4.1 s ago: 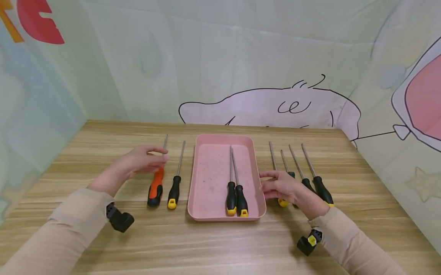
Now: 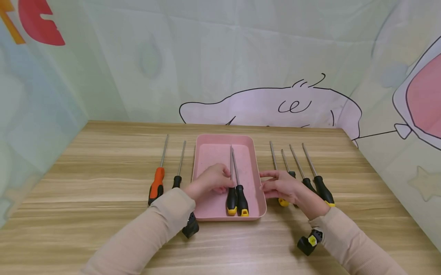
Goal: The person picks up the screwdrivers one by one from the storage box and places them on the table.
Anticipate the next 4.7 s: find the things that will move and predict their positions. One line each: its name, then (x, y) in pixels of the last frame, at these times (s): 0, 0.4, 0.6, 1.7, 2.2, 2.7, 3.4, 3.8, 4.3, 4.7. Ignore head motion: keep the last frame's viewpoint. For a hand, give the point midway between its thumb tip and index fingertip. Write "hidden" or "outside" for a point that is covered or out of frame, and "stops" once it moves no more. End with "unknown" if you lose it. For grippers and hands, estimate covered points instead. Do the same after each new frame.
black and yellow screwdriver: (232, 186) (232, 187) (232, 187) (224, 186) (223, 184) (223, 180) (219, 176) (219, 174) (216, 170) (214, 166)
left hand: (224, 180) (224, 184) (225, 185) (217, 185) (216, 183) (215, 179) (212, 174) (211, 172) (208, 169) (207, 166)

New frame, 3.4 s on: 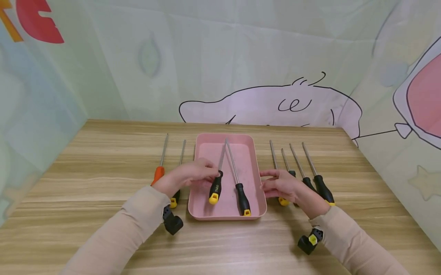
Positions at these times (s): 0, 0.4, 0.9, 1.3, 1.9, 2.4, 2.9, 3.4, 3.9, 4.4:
black and yellow screwdriver: (219, 175) (218, 173) (216, 170) (214, 166) (205, 163) (191, 164) (176, 163) (161, 164) (147, 168) (143, 174)
left hand: (212, 173) (211, 171) (208, 168) (206, 165) (198, 162) (186, 163) (170, 161) (156, 161) (142, 167) (137, 171)

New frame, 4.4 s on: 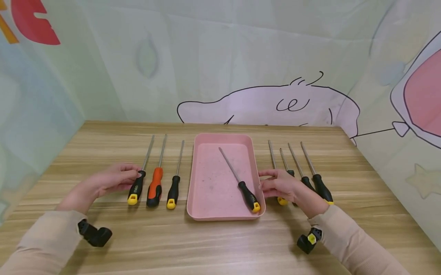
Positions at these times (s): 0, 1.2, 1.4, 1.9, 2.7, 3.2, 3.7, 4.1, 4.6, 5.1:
left hand: (135, 172) (137, 178) (137, 178) (137, 174) (144, 164) (153, 161) (161, 160) (165, 158) (172, 159) (179, 159)

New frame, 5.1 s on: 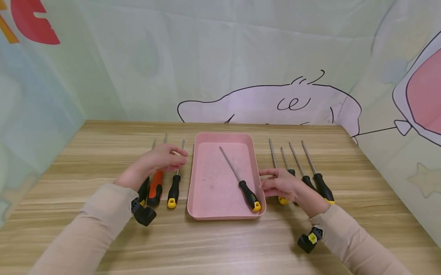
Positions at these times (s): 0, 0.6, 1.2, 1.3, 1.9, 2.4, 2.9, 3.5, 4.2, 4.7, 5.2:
left hand: (180, 158) (187, 160) (193, 161) (193, 161) (198, 162) (204, 164) (210, 167) (218, 172) (228, 181) (233, 178) (232, 176)

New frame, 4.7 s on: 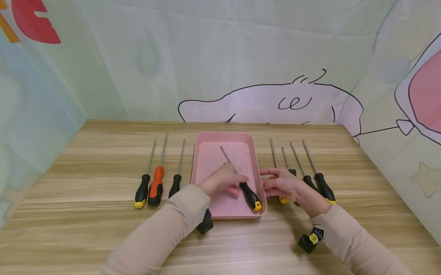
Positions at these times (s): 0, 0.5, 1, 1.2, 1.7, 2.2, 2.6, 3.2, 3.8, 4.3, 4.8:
black and yellow screwdriver: (243, 183) (243, 184) (240, 185) (239, 185) (239, 182) (238, 175) (236, 172) (231, 171) (224, 170) (216, 168) (208, 167)
left hand: (234, 178) (232, 175) (233, 185) (231, 186) (232, 183) (231, 176) (230, 173) (225, 171) (218, 170) (210, 168) (201, 166)

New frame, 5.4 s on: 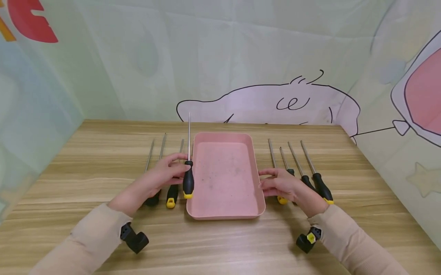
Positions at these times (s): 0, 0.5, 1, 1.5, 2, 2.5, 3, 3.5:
black and yellow screwdriver: (189, 163) (167, 161) (155, 161) (140, 160) (133, 164) (127, 169) (128, 175) (129, 176)
left hand: (183, 162) (162, 159) (151, 158) (137, 158) (129, 161) (123, 167) (123, 173) (123, 173)

